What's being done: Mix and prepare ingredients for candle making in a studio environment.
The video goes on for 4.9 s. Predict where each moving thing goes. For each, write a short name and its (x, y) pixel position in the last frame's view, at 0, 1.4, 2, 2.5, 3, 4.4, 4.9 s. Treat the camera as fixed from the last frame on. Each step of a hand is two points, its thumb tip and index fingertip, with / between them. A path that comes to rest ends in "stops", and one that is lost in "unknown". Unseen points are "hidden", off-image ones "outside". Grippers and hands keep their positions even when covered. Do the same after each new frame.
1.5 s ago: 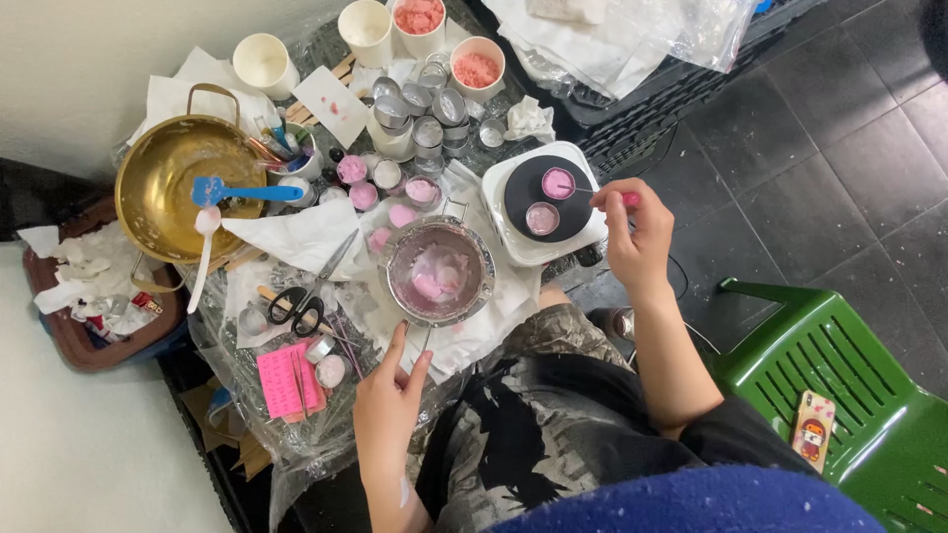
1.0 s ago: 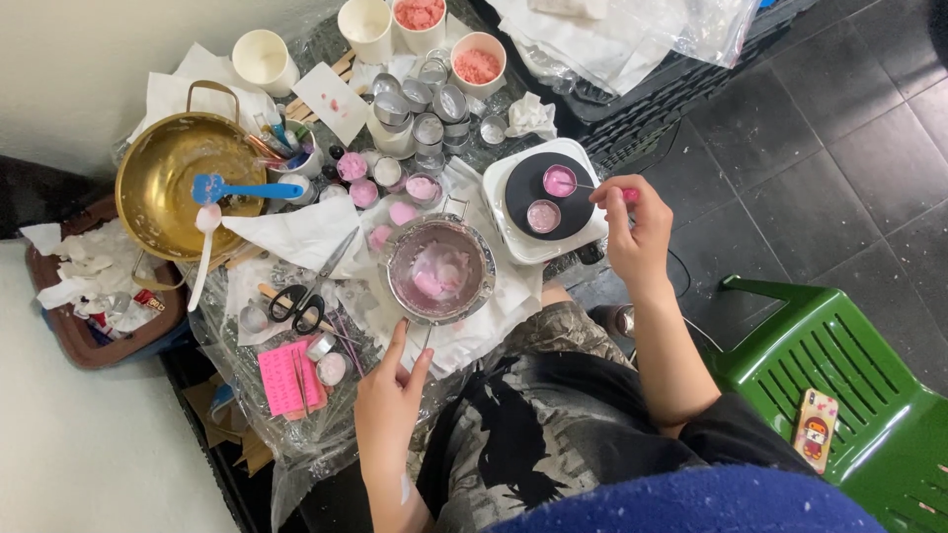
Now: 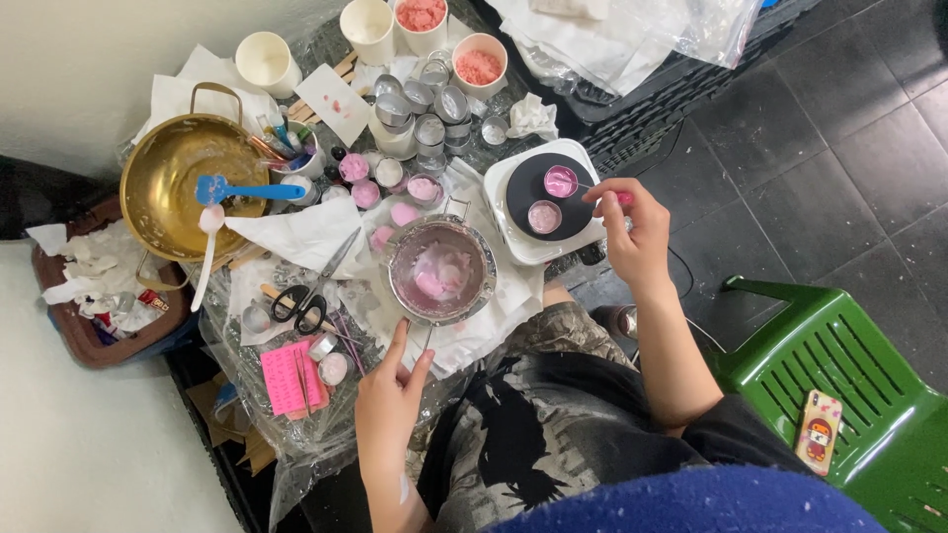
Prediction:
pink-handled metal stirring tool: (601, 191) (590, 217) (583, 219) (590, 214) (605, 184) (601, 192) (599, 194)
right hand: (608, 193)/(596, 190) (600, 209)/(589, 219) (592, 215)/(583, 224) (596, 212)/(588, 219) (616, 180)/(605, 185) (610, 190)/(597, 195) (605, 194)/(595, 199)

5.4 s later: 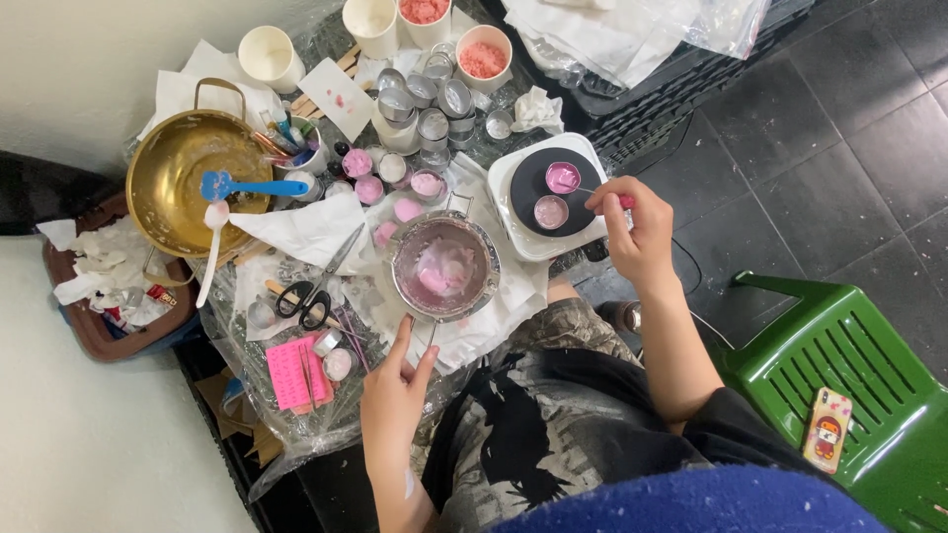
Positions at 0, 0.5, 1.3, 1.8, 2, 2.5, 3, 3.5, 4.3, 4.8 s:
pink-handled metal stirring tool: (600, 194) (608, 191) (532, 247) (521, 248) (508, 248) (475, 255) (488, 276) (502, 268) (490, 296) (494, 296)
steel melting pot with wire handle: (444, 266) (444, 266) (444, 266) (441, 264) (436, 275) (427, 300) (428, 300) (414, 305) stops
left hand: (436, 353)/(407, 317) (437, 350)/(410, 315) (432, 345)/(407, 313) (426, 346)/(404, 313) (416, 352)/(393, 319) (392, 366)/(369, 338) (393, 363)/(369, 339) (380, 367)/(360, 338) (378, 363)/(362, 331) (378, 359)/(360, 330)
right hand: (608, 193)/(597, 198) (614, 193)/(603, 197) (542, 246)/(530, 251) (533, 252)/(521, 249) (518, 248)/(512, 245) (477, 263)/(478, 259) (490, 272)/(489, 276) (520, 267)/(508, 271) (514, 287)/(506, 297) (512, 290)/(504, 296)

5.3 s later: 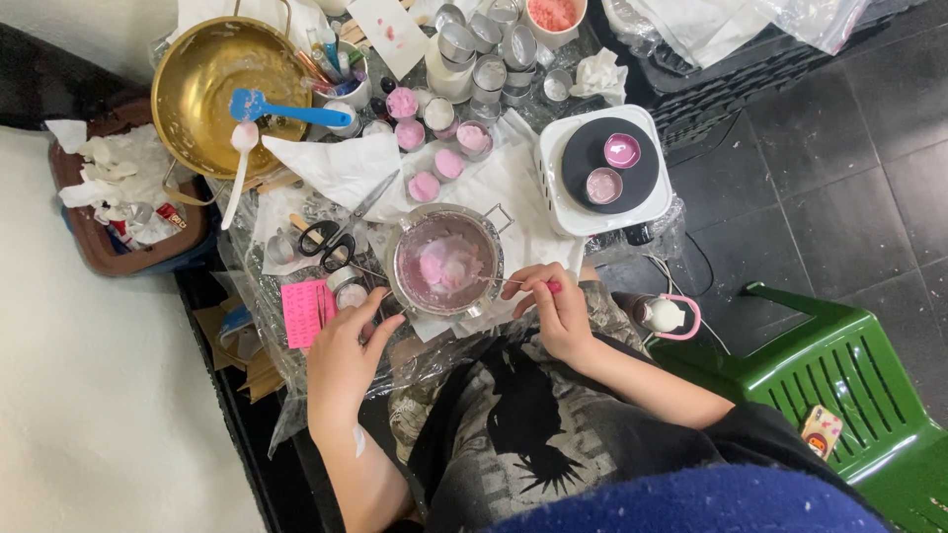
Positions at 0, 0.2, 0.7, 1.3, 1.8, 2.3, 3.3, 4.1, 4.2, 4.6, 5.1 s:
pink-handled metal stirring tool: (518, 283) (530, 281) (528, 282) (526, 272) (533, 291) (533, 258) (518, 272) (524, 276) (521, 275) (520, 282) (519, 270)
steel melting pot with wire handle: (444, 261) (445, 262) (446, 259) (453, 256) (453, 258) (456, 259) (457, 269) (463, 255) stops
left hand: (401, 319)/(383, 290) (407, 325)/(386, 297) (409, 322)/(386, 296) (418, 325)/(397, 298) (418, 325)/(396, 298) (421, 327)/(398, 302) (413, 330)/(388, 308) (424, 318)/(402, 294) (425, 317)/(403, 293) (430, 320)/(406, 299) (459, 300)/(419, 263)
right hand: (537, 282)/(528, 288) (552, 283)/(540, 285) (554, 285)/(542, 288) (552, 275)/(538, 272) (539, 297)/(541, 294) (540, 267)/(538, 258) (511, 270)/(523, 265) (525, 272)/(525, 279) (524, 270)/(523, 278) (525, 273)/(517, 286) (531, 265)/(514, 272)

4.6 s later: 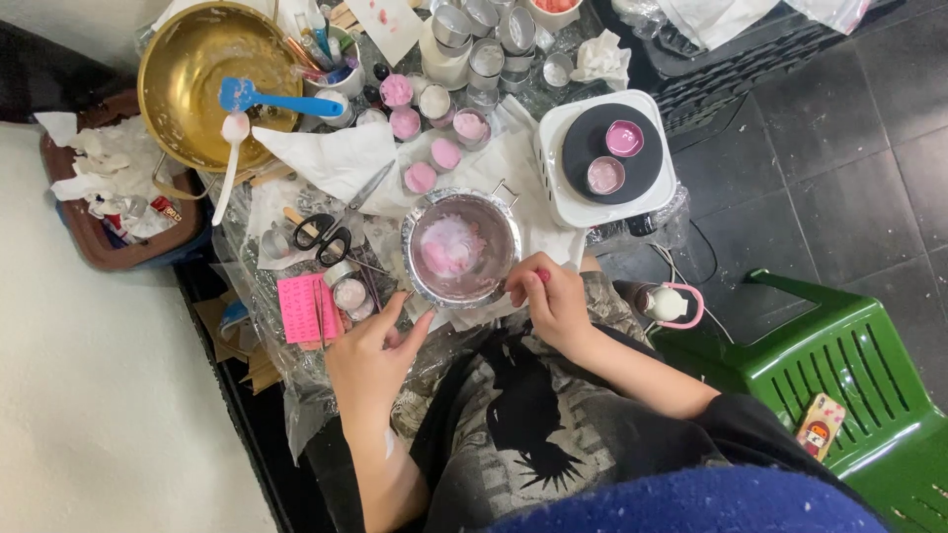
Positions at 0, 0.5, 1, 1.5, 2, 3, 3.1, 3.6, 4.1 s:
pink-handled metal stirring tool: (520, 277) (518, 265) (527, 262) (535, 244) (524, 265) (653, 187) (651, 192) (652, 190) (663, 186)
steel melting pot with wire handle: (462, 247) (461, 243) (461, 243) (461, 243) (461, 243) (464, 228) stops
left hand: (428, 317)/(402, 295) (457, 296)/(416, 259) (467, 265)/(467, 252) (457, 262)/(449, 261) (394, 311)/(375, 288) (453, 319)/(431, 288) stops
right hand: (524, 268)/(517, 281) (531, 261)/(513, 267) (541, 259)/(527, 264) (556, 240)/(540, 241) (533, 262)/(530, 259) (669, 184)/(656, 186) (671, 185)/(654, 192) (670, 183)/(654, 191) (686, 181)/(667, 189)

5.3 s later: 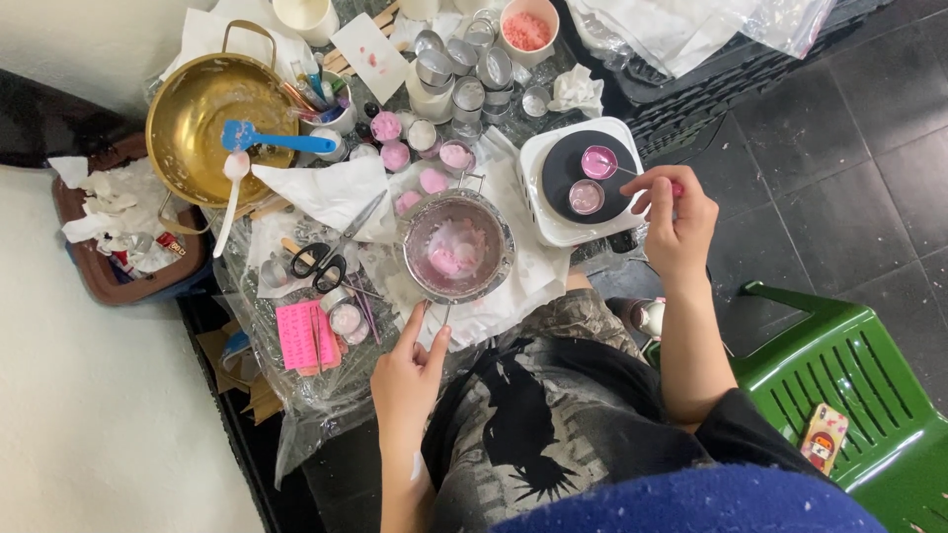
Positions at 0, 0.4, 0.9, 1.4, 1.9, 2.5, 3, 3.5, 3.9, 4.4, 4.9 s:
pink-handled metal stirring tool: (643, 178) (638, 180) (642, 180) (644, 183) (634, 184) (636, 184) (627, 210) (623, 211) (633, 208) (649, 185) (640, 185)
right hand: (660, 175)/(642, 181) (653, 178)/(638, 185) (662, 177)/(645, 184) (663, 181)/(645, 186) (648, 183)/(635, 188) (652, 185)/(637, 189) (648, 206)/(629, 216) (641, 208)/(625, 217) (653, 203)/(634, 213) (669, 185)/(649, 190) (655, 183)/(637, 194)

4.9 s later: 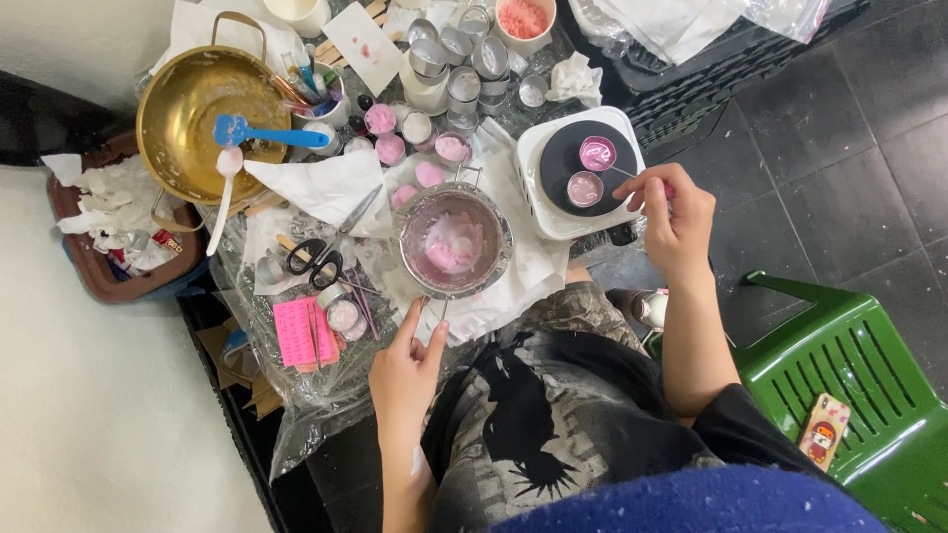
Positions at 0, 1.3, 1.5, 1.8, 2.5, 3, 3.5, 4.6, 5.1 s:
pink-handled metal stirring tool: (638, 178) (641, 176) (645, 174) (640, 177) (626, 204) (630, 200) (628, 199) (364, 288) (352, 289)
left hand: (444, 327)/(419, 301) (445, 327)/(421, 300) (445, 327)/(421, 300) (444, 327)/(420, 300) (443, 327)/(419, 301) (443, 327)/(419, 302) (444, 328)/(419, 300) (319, 336)/(306, 327) (317, 332)/(304, 323)
right hand: (654, 175)/(636, 186) (656, 174)/(638, 185) (664, 173)/(645, 182) (655, 176)/(638, 185) (643, 199)/(626, 213) (650, 194)/(631, 206) (649, 196)/(633, 206) (390, 341)/(388, 297) (408, 311)/(399, 301)

